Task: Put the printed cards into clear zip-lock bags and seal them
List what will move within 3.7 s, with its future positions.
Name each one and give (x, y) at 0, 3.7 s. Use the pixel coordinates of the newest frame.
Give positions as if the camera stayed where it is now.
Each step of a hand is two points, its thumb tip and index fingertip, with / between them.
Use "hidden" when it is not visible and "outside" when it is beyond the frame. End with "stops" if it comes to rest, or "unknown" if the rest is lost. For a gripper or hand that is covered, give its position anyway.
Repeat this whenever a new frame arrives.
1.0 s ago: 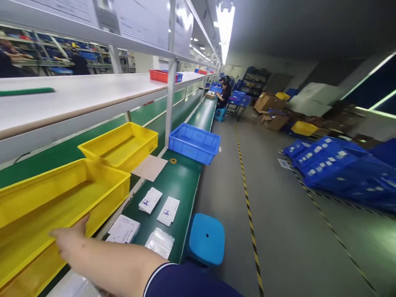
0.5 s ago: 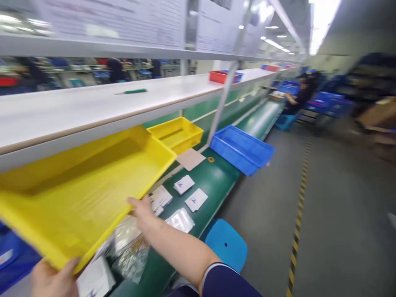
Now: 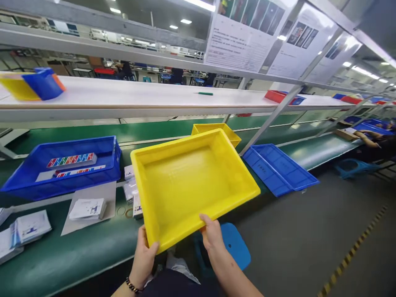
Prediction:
empty yellow plastic bin: (191, 185) outside
left hand: (158, 240)/(152, 225) outside
right hand: (200, 214)/(201, 209) outside

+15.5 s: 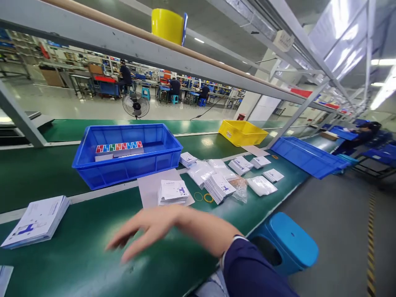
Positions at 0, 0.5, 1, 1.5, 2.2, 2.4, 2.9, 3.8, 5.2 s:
small stack of printed cards: (188, 159) (184, 157) (201, 148) (128, 216) (43, 214) stops
thick stack of printed cards: (173, 192) (173, 192) (173, 192) (173, 192) (173, 192) (174, 194) (174, 194) (186, 224) (177, 233)
right hand: (141, 225)/(129, 220) (183, 165)/(187, 153) (196, 151)/(202, 139) (147, 235)/(139, 198) (191, 192)/(191, 187) (187, 186)/(184, 190) (179, 187)/(178, 194) (196, 241)/(187, 206) (187, 263)/(185, 209)

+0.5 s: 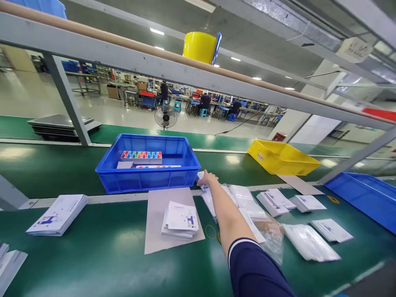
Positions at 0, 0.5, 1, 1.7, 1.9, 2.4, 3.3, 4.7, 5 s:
small stack of printed cards: (201, 177) (221, 171) (119, 245) (59, 211) stops
thick stack of printed cards: (180, 220) (180, 220) (180, 220) (180, 220) (180, 222) (180, 223) (184, 275) (171, 282) (173, 277)
right hand: (198, 186)/(205, 171) (214, 173)/(224, 160) (134, 275)/(135, 225) (201, 225)/(202, 216) (197, 215)/(194, 218) (188, 213)/(186, 221) outside/(193, 244) outside/(188, 247) outside/(143, 258)

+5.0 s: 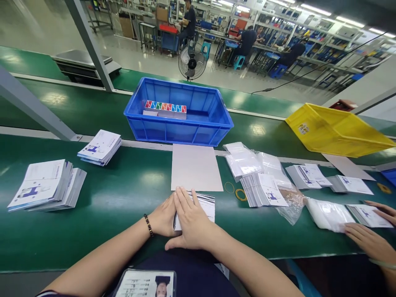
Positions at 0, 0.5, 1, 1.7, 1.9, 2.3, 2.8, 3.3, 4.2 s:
thick stack of printed cards: (198, 210) (199, 219) (210, 216) (202, 213) (203, 210) (205, 209) (206, 210) stops
left hand: (183, 231)/(185, 191) (182, 221)/(201, 191) (199, 241)/(209, 190) (192, 219)/(191, 191) (191, 218)/(190, 190) (193, 218)/(188, 187) stops
right hand: (166, 246)/(172, 192) (191, 234)/(199, 187) (194, 230)/(204, 193) (200, 218)/(202, 192) (203, 223)/(212, 193) (220, 247)/(224, 233) (223, 251)/(218, 240) (214, 246)/(213, 228) (212, 245)/(215, 225)

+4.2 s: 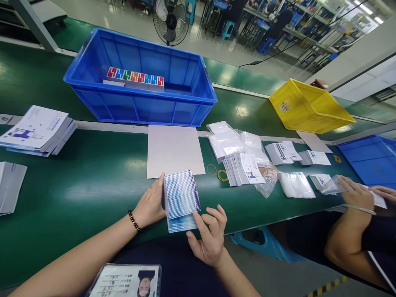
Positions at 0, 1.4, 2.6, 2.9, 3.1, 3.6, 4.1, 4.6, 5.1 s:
right hand: (191, 230)/(193, 211) (191, 230)/(192, 217) (187, 230)/(192, 209) (186, 230)/(191, 209) (187, 230)/(191, 213) (184, 229)/(191, 208) (183, 229)/(190, 210) (182, 231)/(191, 204) (180, 232)/(190, 204)

